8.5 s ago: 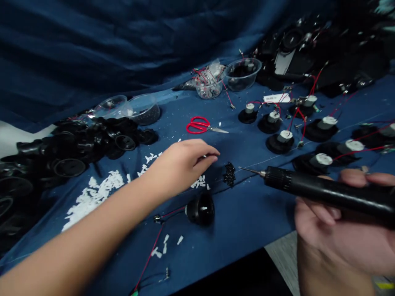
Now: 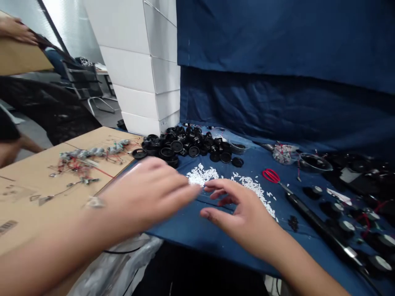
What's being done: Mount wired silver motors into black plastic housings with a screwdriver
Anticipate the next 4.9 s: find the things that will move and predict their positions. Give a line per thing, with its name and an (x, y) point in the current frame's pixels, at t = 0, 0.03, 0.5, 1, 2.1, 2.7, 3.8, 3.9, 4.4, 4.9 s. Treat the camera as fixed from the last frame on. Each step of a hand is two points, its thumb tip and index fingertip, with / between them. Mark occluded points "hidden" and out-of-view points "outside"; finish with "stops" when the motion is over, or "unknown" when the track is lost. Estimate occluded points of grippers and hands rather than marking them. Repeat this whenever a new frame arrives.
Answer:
wired silver motor: hidden hidden (287, 212) (285, 213) (223, 218) (222, 224) (218, 227) (217, 232) (222, 214) (236, 184)
left hand: (166, 194)/(176, 184) (184, 201)/(194, 193) (208, 201)/(208, 198) unknown
right hand: (207, 213)/(206, 191) (209, 214)/(206, 196) (289, 204)/(275, 201) (288, 216)/(280, 202) (217, 223)/(222, 217) (215, 231)/(216, 224) (215, 232)/(215, 229) (217, 231)/(215, 229) (214, 217)/(218, 212) (238, 188)/(240, 180)

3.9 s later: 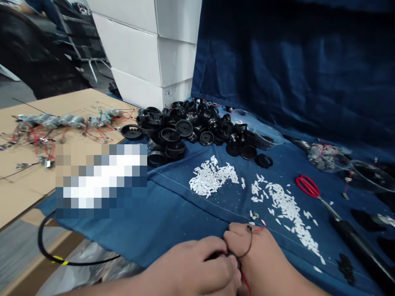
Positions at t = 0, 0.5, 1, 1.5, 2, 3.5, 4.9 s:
black electric screwdriver: (367, 259) (367, 259) (367, 259) (367, 259) (367, 259) (367, 259) outside
wired silver motor: (231, 260) (245, 241) (279, 204) (262, 216) (262, 223) hidden (370, 274)
black plastic housing: hidden hidden (219, 158) (252, 210) (255, 217) hidden (382, 288)
left hand: (236, 278)/(233, 272) (207, 189)/(209, 170) (232, 139)/(229, 155) (263, 186)/(276, 201) (264, 193)/(284, 207) unknown
right hand: (232, 261)/(230, 257) (238, 255)/(242, 244) (302, 227)/(300, 207) (286, 243)/(291, 223) (278, 244)/(289, 235) unknown

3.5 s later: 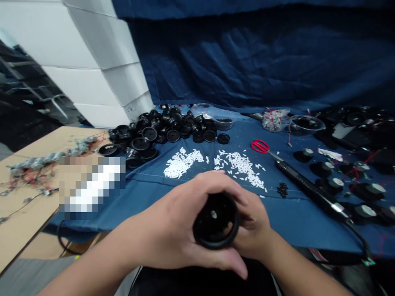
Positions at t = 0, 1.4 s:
black electric screwdriver: (310, 190) (326, 194)
black plastic housing: (215, 220) (279, 190)
left hand: (242, 269)/(239, 206) (306, 178)/(315, 179)
right hand: (212, 212)/(211, 211) (363, 211)/(338, 199)

